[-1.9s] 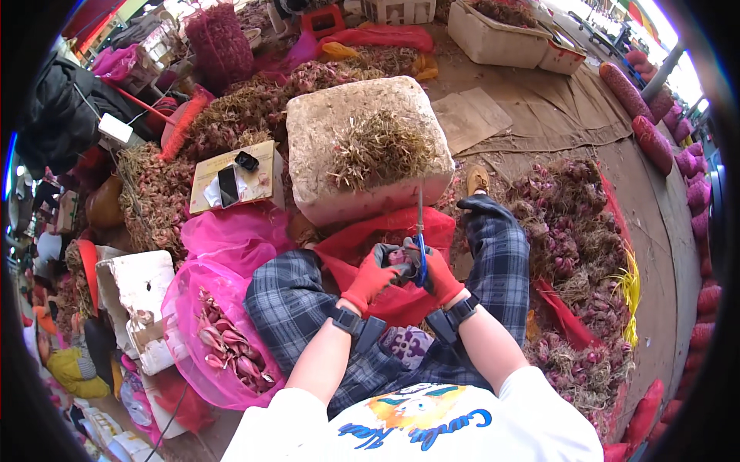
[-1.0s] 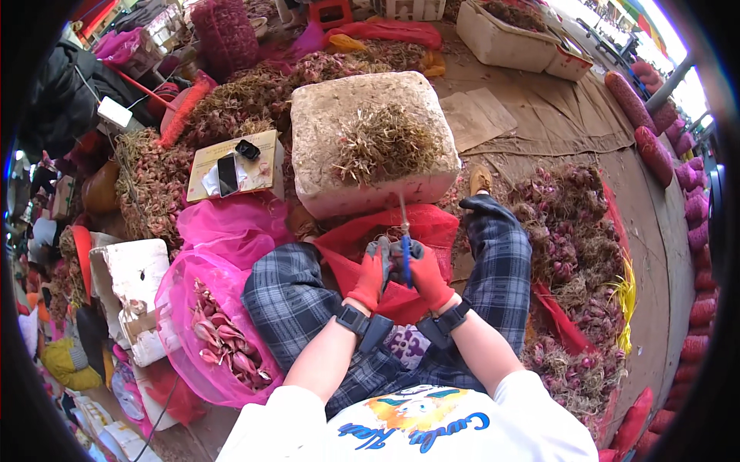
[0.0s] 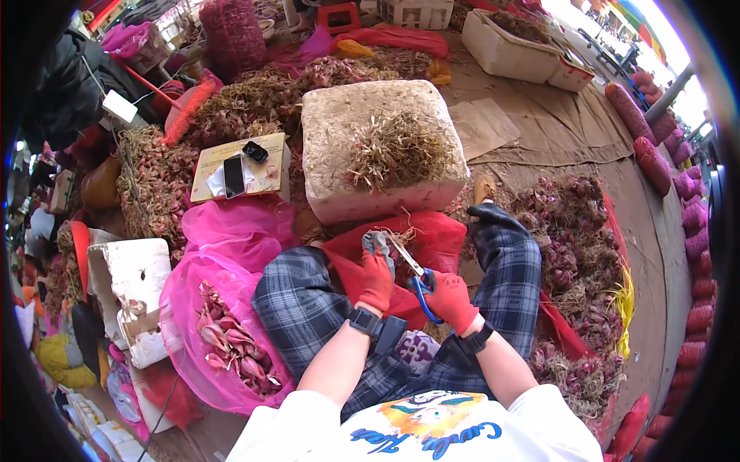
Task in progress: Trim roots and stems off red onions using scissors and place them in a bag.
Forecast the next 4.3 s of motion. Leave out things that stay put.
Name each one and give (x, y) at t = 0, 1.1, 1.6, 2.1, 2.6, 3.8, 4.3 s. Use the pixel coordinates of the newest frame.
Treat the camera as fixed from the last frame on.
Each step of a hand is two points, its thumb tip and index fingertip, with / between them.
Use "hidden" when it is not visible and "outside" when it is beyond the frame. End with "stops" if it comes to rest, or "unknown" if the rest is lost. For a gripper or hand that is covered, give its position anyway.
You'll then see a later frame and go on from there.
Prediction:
blue-handled scissors: (417, 273) (426, 272) (423, 278) (414, 287) (431, 253) (433, 264) (437, 273)
red onion cluster: (383, 243) (387, 249) (380, 245) (382, 249) (406, 255) (387, 240) (397, 240)
left hand: (380, 244)/(380, 235) (370, 235)/(379, 231) (366, 229)/(383, 237) (367, 233)/(383, 240) (393, 247)/(400, 237) (372, 229)/(381, 231) (380, 229)/(390, 230)
right hand: (413, 284)/(427, 281) (422, 283)/(435, 275) (420, 293)/(438, 284) (412, 298)/(413, 302) (422, 265)/(416, 272) (435, 281)/(449, 265) (435, 288)/(439, 284)

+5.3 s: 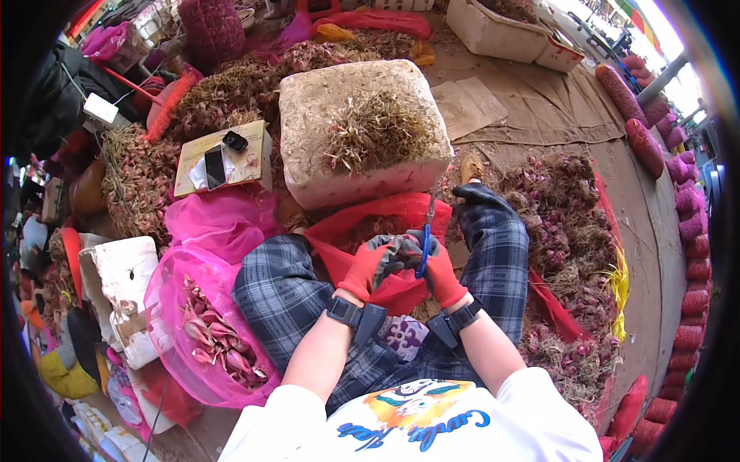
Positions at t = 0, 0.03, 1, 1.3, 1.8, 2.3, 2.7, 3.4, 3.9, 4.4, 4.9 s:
blue-handled scissors: (428, 229) (425, 229) (427, 225) (429, 226) (423, 229) (427, 226) (422, 229) (440, 229) (444, 227) (442, 224) (422, 237)
red onion cluster: (400, 249) (399, 249) (405, 243) (409, 243) (407, 248) (409, 248) (406, 241) (413, 245) (418, 245) (414, 242) (412, 253)
left hand: (394, 243)/(400, 243) (392, 241)/(397, 241) (385, 243)/(382, 247) (399, 246)/(403, 243) (392, 239)/(393, 242) (391, 243)/(393, 241) (399, 248)/(399, 239) (402, 246)/(406, 242) (408, 245)/(406, 235) (389, 237)/(395, 237) (411, 267)/(406, 265)
right hand: (411, 244)/(408, 234) (410, 245)/(407, 235) (424, 243)/(420, 248) (420, 242)/(414, 244) (419, 240)/(407, 243) (424, 239)/(412, 243) (412, 246)/(407, 242) (422, 240)/(421, 239) (427, 241)/(425, 237) (427, 241)/(424, 233) (413, 254)/(415, 244)

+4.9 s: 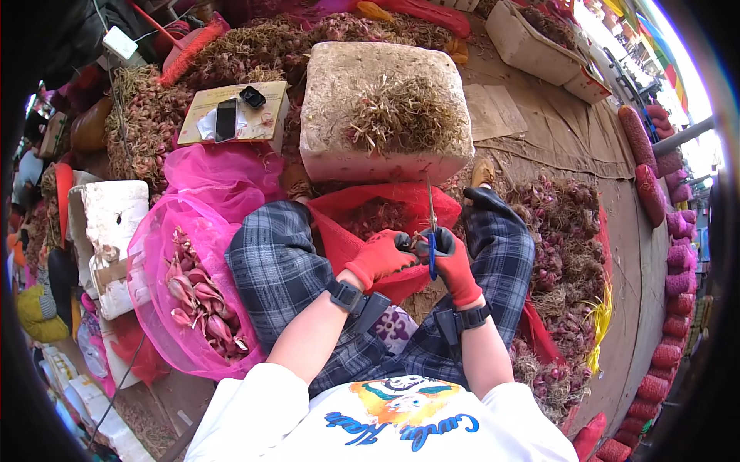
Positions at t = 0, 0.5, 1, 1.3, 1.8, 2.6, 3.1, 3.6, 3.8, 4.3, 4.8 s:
blue-handled scissors: (432, 231) (462, 217) (444, 232) (441, 230) (441, 227) (446, 226) (455, 221) (458, 219) (438, 232) (451, 220) (437, 225)
red onion cluster: (419, 245) (432, 232) (429, 243) (430, 244) (419, 244) (425, 235) (431, 233) (428, 225) (421, 224) (422, 237) (419, 241)
left hand: (415, 259)/(410, 255) (404, 248)/(407, 246) (420, 248)/(419, 247) (416, 236)/(420, 221) (408, 235)/(412, 233) (418, 249)/(411, 240) (422, 252)/(425, 235) (416, 235)/(416, 230) (415, 237)/(416, 232) (421, 251)/(427, 235) (411, 249)/(410, 242)
right hand: (421, 246)/(423, 236) (444, 232)/(439, 231) (433, 237)/(430, 245) (434, 237)/(432, 241) (430, 237)/(429, 227) (429, 239)/(431, 228) (436, 237)/(437, 226) (435, 229)/(440, 221) (430, 235)/(435, 224) (437, 240)/(432, 235) (427, 241)/(423, 232)

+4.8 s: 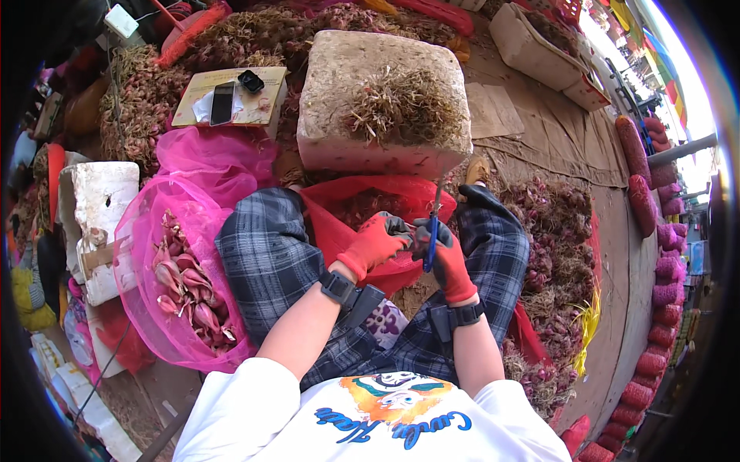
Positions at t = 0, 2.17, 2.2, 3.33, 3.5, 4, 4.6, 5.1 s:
blue-handled scissors: (434, 219) (449, 219) (449, 218) (429, 217) (433, 221) (431, 223) (442, 216) (428, 212)
red onion cluster: (414, 234) (417, 229) (417, 229) (405, 242) (411, 247) (405, 240) (401, 225) (400, 222)
left hand: (405, 242)/(405, 235) (412, 237)/(421, 218) (412, 236)/(420, 217) (402, 231)/(410, 239) (407, 244)/(409, 249) (408, 226)/(414, 231) (403, 219)/(410, 213) (394, 214)/(403, 218)

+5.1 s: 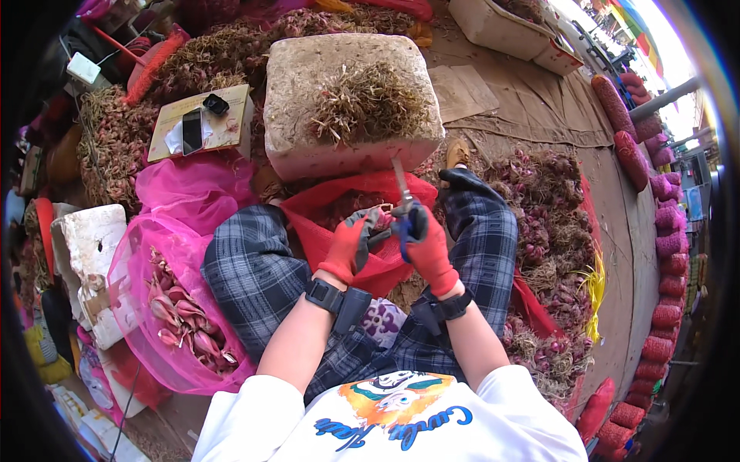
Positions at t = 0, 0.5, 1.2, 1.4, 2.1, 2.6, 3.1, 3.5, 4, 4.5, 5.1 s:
blue-handled scissors: (406, 206) (369, 230) (416, 212) (425, 210) (443, 202) (434, 211) (453, 171) (405, 177) (368, 192) (424, 168) (382, 186)
red onion cluster: (380, 219) (374, 211) (391, 217) (380, 210) (381, 222) (393, 230) (380, 223) (369, 223) (371, 236) (378, 229) hidden
left hand: (372, 213)/(382, 215) (350, 215)/(365, 214) (376, 212)/(381, 204) (362, 201)/(375, 196) (369, 200)/(387, 214) (390, 217)/(398, 218) (371, 208)/(394, 203) (359, 205)/(380, 204) (353, 226)/(365, 226) (364, 235)/(370, 222) (164, 344)/(154, 329)
right hand: (397, 222)/(404, 211) (380, 248)/(380, 232) (396, 235)/(397, 225) (407, 227)/(408, 215) (424, 221)/(423, 207) (419, 209)/(415, 203) (432, 182)/(428, 173) (395, 210)/(390, 191) (373, 224)/(370, 208) (410, 185)/(406, 178) (383, 208)/(390, 191)

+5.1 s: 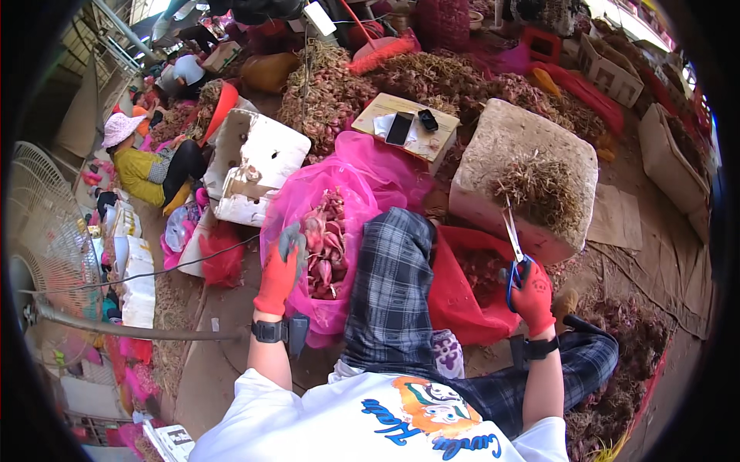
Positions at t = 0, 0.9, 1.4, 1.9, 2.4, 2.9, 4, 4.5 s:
blue-handled scissors: (518, 256) (581, 232) (565, 219) (550, 220) (551, 223) (531, 217) (544, 275) (543, 271)
red onion cluster: hidden hidden (518, 187) (487, 178) (505, 185) (499, 183) (510, 285) (508, 281)
bunch of onions with dry stems: (535, 191) (535, 191) (553, 197) (538, 195) stops
left hand: (296, 245)/(297, 232) (493, 220)/(494, 211) (517, 178)/(518, 180) (489, 176)/(488, 169) (509, 192)/(502, 176) (499, 170)/(500, 179) (503, 292)/(511, 277) (508, 296)/(516, 264)
right hand: (509, 272)/(520, 264) (570, 240)/(577, 240) (559, 230)/(567, 228) (544, 223)/(546, 238) (544, 227)/(551, 239) (532, 222)/(518, 238) (522, 288)/(518, 279) (515, 290)/(512, 282)

